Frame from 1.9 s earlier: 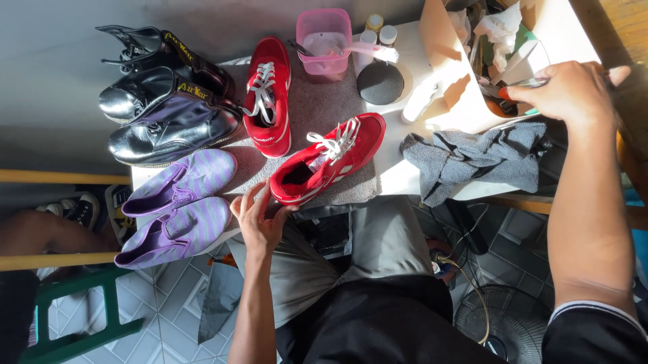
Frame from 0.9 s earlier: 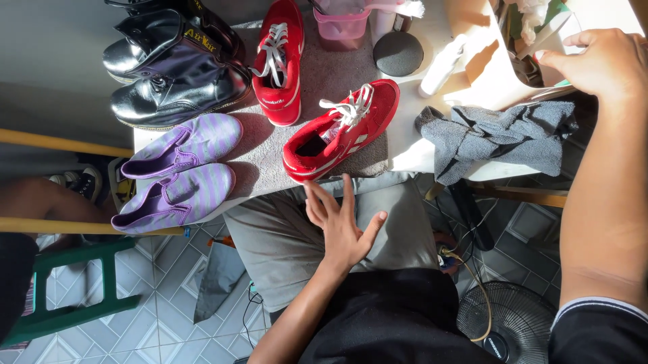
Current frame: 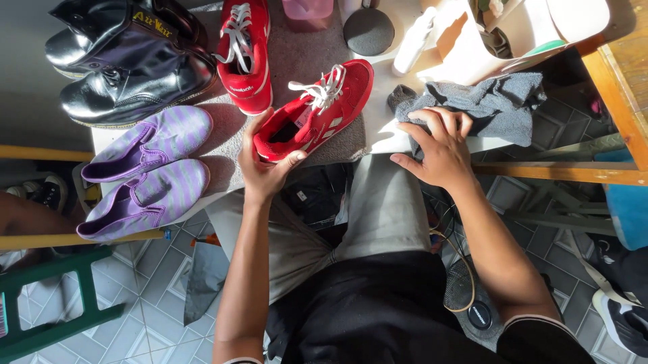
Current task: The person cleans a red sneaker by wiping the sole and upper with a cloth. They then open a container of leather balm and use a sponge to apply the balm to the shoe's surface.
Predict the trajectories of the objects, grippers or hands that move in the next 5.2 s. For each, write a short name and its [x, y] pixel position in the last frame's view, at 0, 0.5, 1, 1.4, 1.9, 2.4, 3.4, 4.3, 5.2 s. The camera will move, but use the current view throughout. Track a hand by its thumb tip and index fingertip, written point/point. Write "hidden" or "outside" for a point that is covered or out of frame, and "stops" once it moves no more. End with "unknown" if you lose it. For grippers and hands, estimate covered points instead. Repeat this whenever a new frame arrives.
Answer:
red sneaker with white laces: [315, 113] [314, 115] [320, 120] [321, 113] [322, 101] [311, 106] [322, 107] stops
small round balm jar: hidden hidden hidden hidden hidden hidden outside [370, 230] [358, 220]
black jar lid with gold label: hidden hidden hidden hidden hidden hidden outside [384, 231] [373, 216]
left hand: [305, 151]/[262, 110] [282, 146]/[257, 110] [295, 155]/[266, 120] [291, 137]/[264, 102] [287, 137]/[258, 96] [283, 135]/[256, 94] [300, 141]/[262, 98] [368, 221]/[388, 228] [356, 198]/[386, 220]
right hand: [391, 156]/[401, 126] [389, 156]/[400, 125] [394, 157]/[404, 124] [398, 150]/[402, 124] [400, 134]/[405, 115] [369, 63]/[364, 64] [544, 30]/outside [375, 249]/[368, 211] [361, 243]/[359, 183]

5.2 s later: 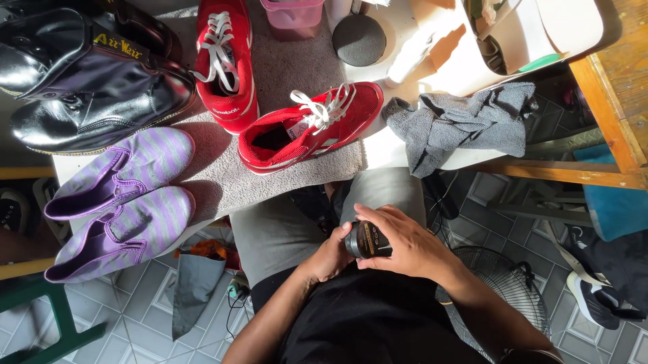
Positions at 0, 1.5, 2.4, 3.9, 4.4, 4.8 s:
small round balm jar: [354, 241] [303, 263] [300, 235] [317, 231] [310, 231] [319, 236]
round dark gray sponge: [359, 39] [338, 47] [360, 67] [395, 212] [388, 211] [363, 232]
left hand: [351, 216]/[381, 236] [298, 292]/[304, 243] [307, 264]/[294, 214] [314, 265]/[317, 204] [290, 256]/[317, 202] [304, 258]/[324, 205]
right hand: [360, 267]/[355, 206] [334, 62]/[341, 33] [365, 79]/[360, 61] [408, 202]/[395, 195] [396, 223]/[387, 210] [357, 254]/[348, 232]

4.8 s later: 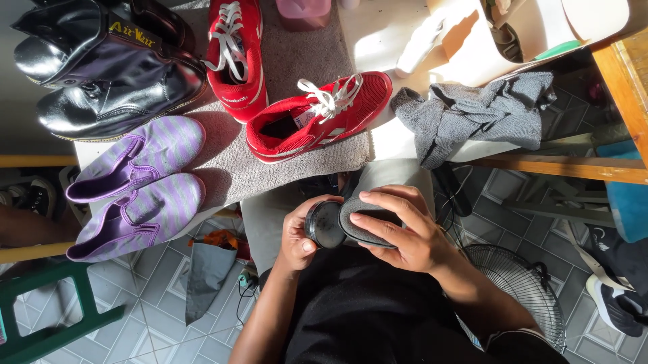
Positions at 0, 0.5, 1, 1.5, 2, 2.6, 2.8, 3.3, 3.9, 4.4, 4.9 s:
red sneaker with white laces: [319, 117] [319, 117] [319, 117] [319, 117] [319, 117] [319, 117] [319, 117] [326, 109] [325, 146] [324, 129] [321, 126]
small round balm jar: [325, 223] [327, 220] [331, 219] [330, 222] [328, 152] [311, 63] [308, 71] stops
round dark gray sponge: [369, 219] [361, 218] [372, 225] [390, 220] [426, 198] [470, 197] [470, 197] [464, 198] [451, 173] [426, 130] [413, 129]
left hand: [310, 245]/[332, 194] [323, 244]/[336, 192] [332, 247]/[336, 192] [333, 253]/[330, 195] [337, 186]/[322, 113] [308, 83]/[303, 42] [303, 63]/[294, 23] [328, 135]/[305, 128] [307, 130]/[301, 148] [314, 136]/[315, 128] [300, 144]/[314, 128]
right hand: [362, 241]/[353, 220] [355, 230]/[342, 218] [370, 233]/[355, 230] [395, 211]/[371, 216] [436, 189]/[413, 186] [484, 187]/[464, 183] [487, 188]/[467, 182] [484, 189]/[462, 186] [455, 183]/[444, 152] [415, 143]/[414, 117] [401, 138]/[401, 117]

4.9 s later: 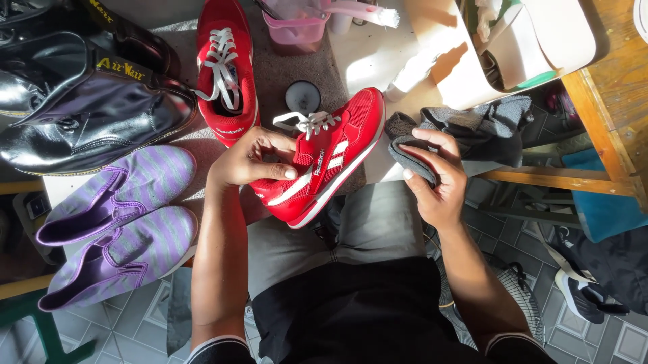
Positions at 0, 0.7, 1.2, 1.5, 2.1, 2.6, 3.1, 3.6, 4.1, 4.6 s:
round dark gray sponge: [414, 160] [386, 145] [382, 154] [372, 163] [387, 149] [368, 171] [376, 151] [377, 162] [363, 169] [408, 134]
left hand: [302, 177]/[314, 159] [291, 169]/[308, 157] stops
right hand: [403, 168]/[401, 148] [377, 152]/[367, 137] [370, 162]/[357, 151] [365, 169]/[350, 158] [376, 153]/[363, 142] [363, 172]/[350, 165] [368, 161]/[356, 149] [365, 170]/[354, 158] [361, 172]/[346, 161] [396, 143]/[386, 123]

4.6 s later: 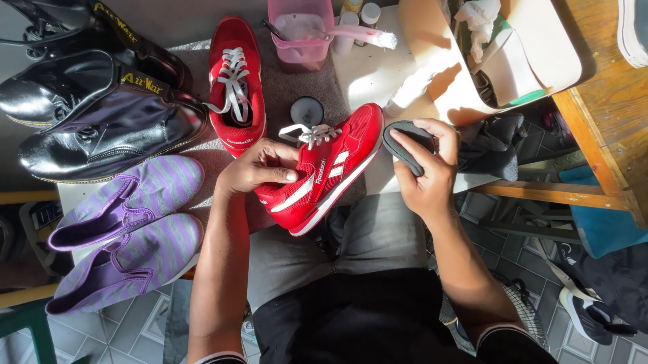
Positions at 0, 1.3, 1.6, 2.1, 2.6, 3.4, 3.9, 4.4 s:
round dark gray sponge: [409, 146] [412, 129] [377, 162] [367, 182] [381, 165] [372, 177] [377, 181] [412, 133]
right hand: [398, 154]/[388, 136] [400, 142]/[390, 128] [373, 167]/[361, 154] [365, 183]/[353, 169] [367, 182]/[356, 165] [361, 187]/[351, 173] [367, 192]/[354, 176] [401, 138]/[393, 119]

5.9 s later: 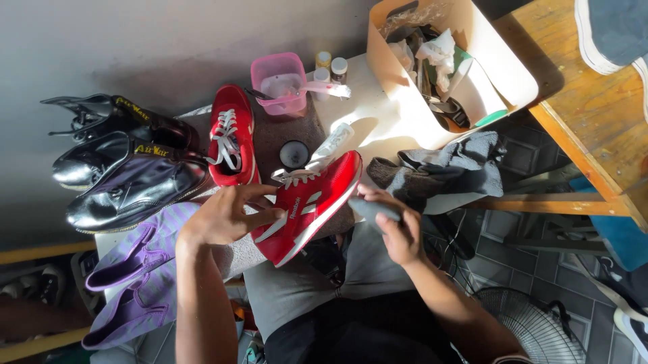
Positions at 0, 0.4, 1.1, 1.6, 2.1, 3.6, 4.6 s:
red sneaker with white laces: [309, 207] [323, 219] [336, 213] [343, 212] [330, 214] [318, 206] [300, 203]
round dark gray sponge: [375, 210] [362, 230] [369, 232] [367, 231] [362, 231] [363, 214] [416, 199]
small white spray bottle: [330, 147] [337, 145] [384, 98] [387, 80] [383, 90] stops
left hand: [283, 215]/[283, 200] [327, 166]/[316, 156] [374, 115]/[363, 104] [394, 95]/[377, 75] [334, 196]/[314, 177] [309, 209]/[290, 218] [275, 200]/[278, 216]
right hand: [378, 209]/[365, 196] [366, 234]/[346, 226] [370, 236]/[351, 228] [368, 236]/[350, 229] [366, 234]/[348, 227] [352, 225]/[345, 211] [425, 190]/[421, 184]

